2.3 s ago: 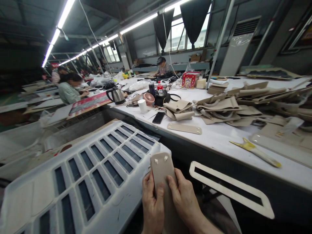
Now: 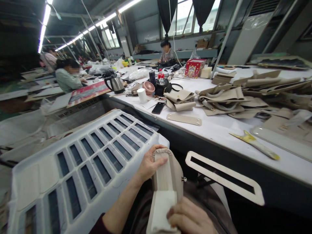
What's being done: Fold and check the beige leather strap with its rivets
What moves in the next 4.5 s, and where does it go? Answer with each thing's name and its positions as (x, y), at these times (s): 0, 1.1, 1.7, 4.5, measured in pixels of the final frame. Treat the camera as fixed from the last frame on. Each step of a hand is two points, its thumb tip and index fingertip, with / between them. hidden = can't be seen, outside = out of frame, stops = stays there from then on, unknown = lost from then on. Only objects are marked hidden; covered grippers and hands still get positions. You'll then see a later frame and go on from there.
beige leather piece with rivets: (166, 195) (163, 190) (165, 189) (163, 186)
left hand: (167, 157)/(165, 149) (143, 147)/(160, 148) (155, 150)/(160, 149) unknown
right hand: (177, 229)/(170, 229) (171, 178)/(172, 184) (171, 174)/(174, 178) (183, 151)/(182, 143)

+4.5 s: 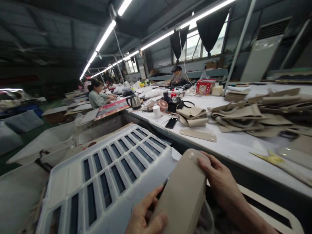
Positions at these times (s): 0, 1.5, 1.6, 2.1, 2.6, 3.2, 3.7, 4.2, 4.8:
beige leather piece with rivets: (182, 196) (182, 194) (182, 193) (178, 196) (176, 193) (176, 192) (179, 197) (180, 194) (184, 202)
right hand: (200, 162)/(198, 157) (187, 179)/(185, 176) (189, 175)/(188, 165) (185, 175)/(183, 164) (183, 175)/(181, 165) (183, 176)/(181, 166) (186, 177)/(183, 167) (186, 173)/(183, 164) (191, 180)/(187, 180)

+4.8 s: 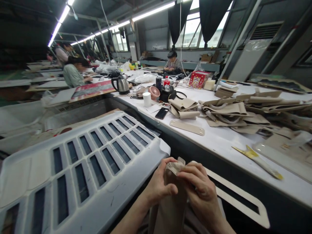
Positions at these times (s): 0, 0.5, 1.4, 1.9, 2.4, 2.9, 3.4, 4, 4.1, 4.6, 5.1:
beige leather piece with rivets: (172, 204) (169, 206) (173, 203) (174, 205) (170, 208) (171, 206) (172, 203) (170, 198) (170, 197) (171, 199) (161, 199)
right hand: (181, 178)/(177, 179) (180, 200)/(173, 201) (180, 232)/(163, 228) outside (180, 173)/(179, 174) (179, 171)/(179, 172) (189, 167)/(188, 165) (179, 176)/(182, 178) (179, 175)/(181, 179) (181, 176)/(183, 180) (170, 185)/(176, 191)

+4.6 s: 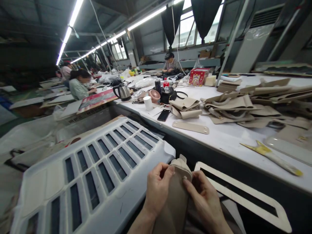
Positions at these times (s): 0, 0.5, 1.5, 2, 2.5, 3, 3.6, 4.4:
beige leather piece with rivets: (175, 203) (165, 202) (169, 198) (172, 197) (173, 201) (173, 203) (181, 197) (188, 193)
left hand: (172, 166)/(172, 173) (165, 159)/(165, 168) (167, 182)/(167, 170) (166, 187)/(170, 178) (165, 186)/(169, 192) (164, 186)/(168, 191) (175, 183)/(172, 170) (185, 187)/(178, 168)
right hand: (184, 178)/(186, 182) (174, 187)/(181, 193) (177, 174)/(176, 179) (175, 180)/(182, 186) (177, 186)/(182, 188) (178, 188)/(182, 187) (186, 180)/(190, 166) (187, 165)/(184, 157)

